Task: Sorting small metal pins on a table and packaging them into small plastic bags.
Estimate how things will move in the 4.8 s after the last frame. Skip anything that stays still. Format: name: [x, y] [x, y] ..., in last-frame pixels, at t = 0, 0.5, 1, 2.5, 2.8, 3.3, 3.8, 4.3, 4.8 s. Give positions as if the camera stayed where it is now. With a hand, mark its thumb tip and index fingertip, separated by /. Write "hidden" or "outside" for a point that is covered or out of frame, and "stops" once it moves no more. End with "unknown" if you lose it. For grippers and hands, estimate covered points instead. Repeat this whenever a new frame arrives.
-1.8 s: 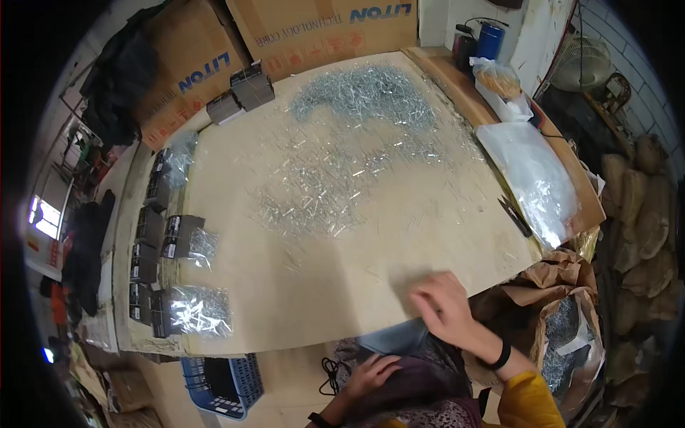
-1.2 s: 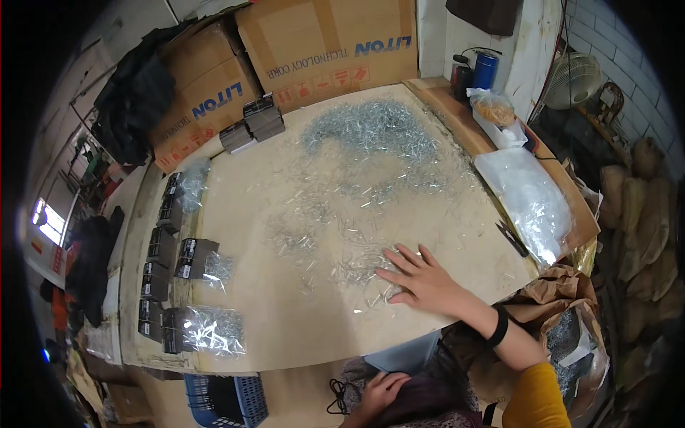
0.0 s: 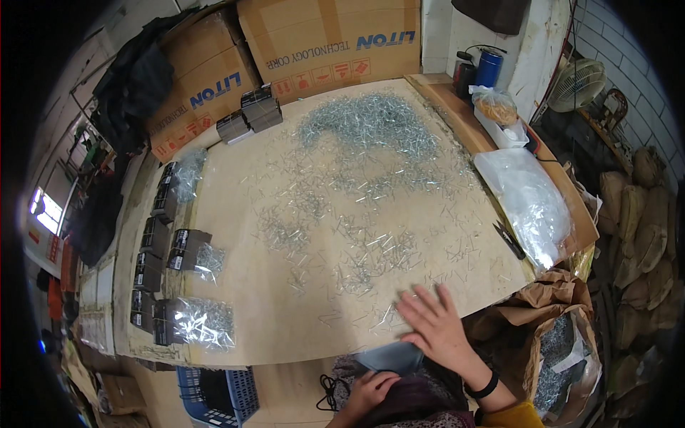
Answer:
right hand: [404, 341]/[399, 311] [402, 352]/[397, 317] [418, 340]/[430, 301] [407, 362]/[415, 327] [403, 358]/[406, 324] [412, 350]/[404, 329] [415, 349]/[415, 321] [358, 358]/[348, 336] [391, 353]/[386, 336]

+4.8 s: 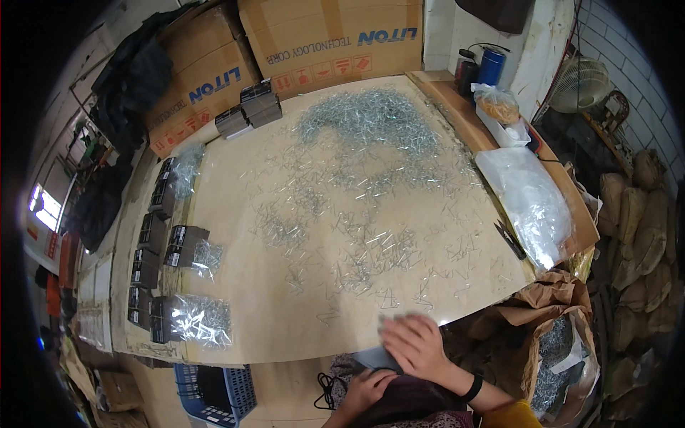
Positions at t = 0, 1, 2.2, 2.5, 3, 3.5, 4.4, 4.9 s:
bunch of small metal pins: [377, 260] [377, 260] [377, 260] [377, 260] [377, 260] [379, 258] [399, 314] [394, 314]
right hand: [389, 353]/[384, 335] [421, 330]/[415, 306] [398, 332]/[399, 303] [423, 330]/[416, 307] [385, 350]/[379, 324] [392, 296]/[398, 271] [435, 326]/[418, 309] [432, 330]/[412, 311]

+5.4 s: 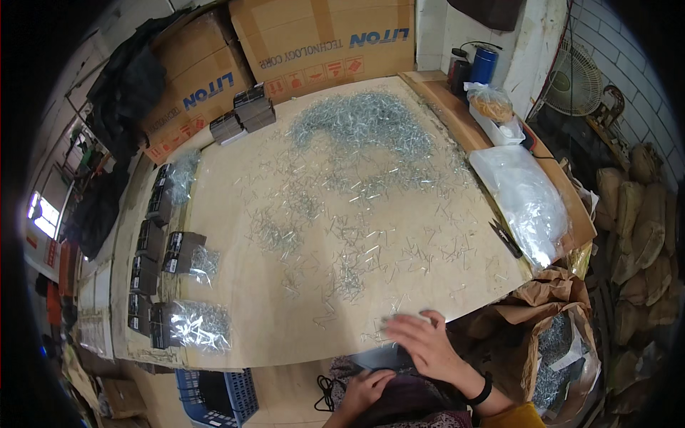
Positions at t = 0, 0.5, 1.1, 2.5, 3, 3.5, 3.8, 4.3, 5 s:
bunch of small metal pins: [385, 325] [380, 328] [408, 287] [416, 273] [403, 308] [362, 287] [366, 279] [369, 281] [376, 268]
right hand: [409, 346]/[389, 331] [408, 338]/[392, 314] [399, 329]/[398, 301] [408, 287]/[405, 263] [396, 333]/[392, 305] [384, 332]/[373, 315] [379, 322]/[375, 298] [405, 319]/[403, 297] [455, 319]/[442, 293]

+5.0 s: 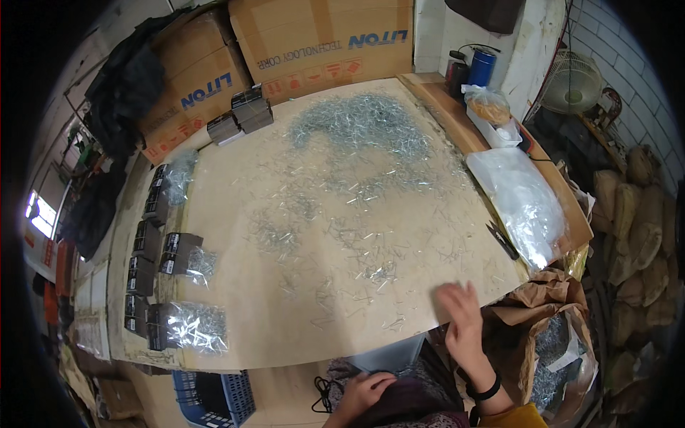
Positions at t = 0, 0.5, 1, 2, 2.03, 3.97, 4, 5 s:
bunch of small metal pins: [377, 278] [377, 278] [377, 278] [377, 278] [377, 278] [384, 283] [384, 283] [373, 261]
right hand: [453, 321]/[440, 295] [408, 350]/[382, 336] [368, 346]/[365, 318] [407, 341]/[385, 332] [407, 332]/[386, 321] [427, 322]/[409, 303] [425, 324]/[406, 306] [389, 363]/[378, 347]

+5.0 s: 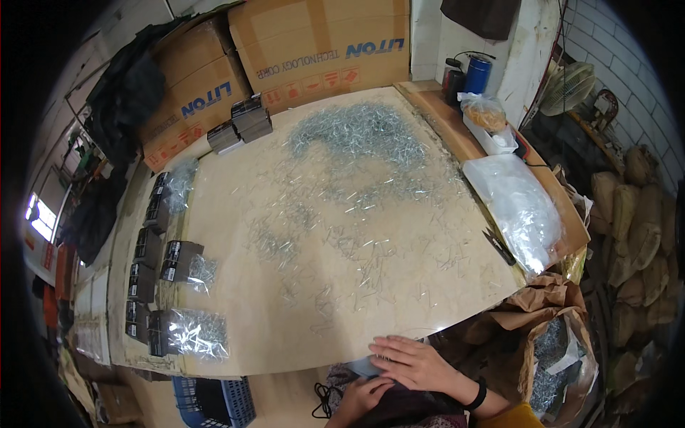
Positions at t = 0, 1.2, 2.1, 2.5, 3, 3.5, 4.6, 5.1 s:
small clear plastic bag: hidden [384, 372] [396, 379] [394, 383] [395, 382] [395, 381] [376, 323] [372, 322]
left hand: [388, 388]/[388, 384] [389, 389]/[389, 384] [392, 391]/[392, 387] [386, 392]/[387, 388] [388, 389]/[389, 386] [385, 389]/[385, 381] [368, 333]/[361, 311] [373, 337]/[362, 318]
right hand: [386, 370]/[375, 353] [406, 329]/[386, 312] [422, 367]/[409, 361] [410, 382]/[407, 373] [406, 386]/[400, 377] [421, 382]/[408, 378] [399, 316]/[400, 312] [385, 313]/[385, 309]

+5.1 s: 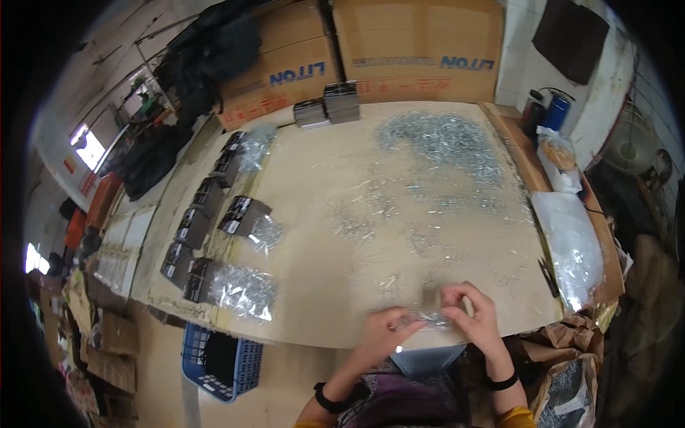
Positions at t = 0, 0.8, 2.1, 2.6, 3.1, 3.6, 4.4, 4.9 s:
small clear plastic bag: [428, 318] [252, 297] hidden hidden hidden hidden hidden hidden
small clear plastic bag: hidden hidden [420, 370] [418, 373] [416, 391] [418, 407] [419, 395] [418, 395]
bunch of small metal pins: hidden [388, 267] [442, 259] [442, 259] [442, 259] [442, 259] [440, 264] [431, 307]
left hand: [424, 332]/[418, 312] [268, 299]/[255, 301] [413, 362]/[410, 339] [408, 367]/[409, 354] [412, 384]/[411, 377] [407, 398]/[402, 400] [405, 392]/[412, 387] [412, 388]/[414, 383]
right hand: [444, 311]/[445, 307] [374, 292]/[369, 246] [431, 369]/[437, 344] [429, 377]/[431, 363] [426, 390]/[427, 385] [428, 394]/[429, 397] [435, 311]/[443, 285] [452, 324]/[442, 304]

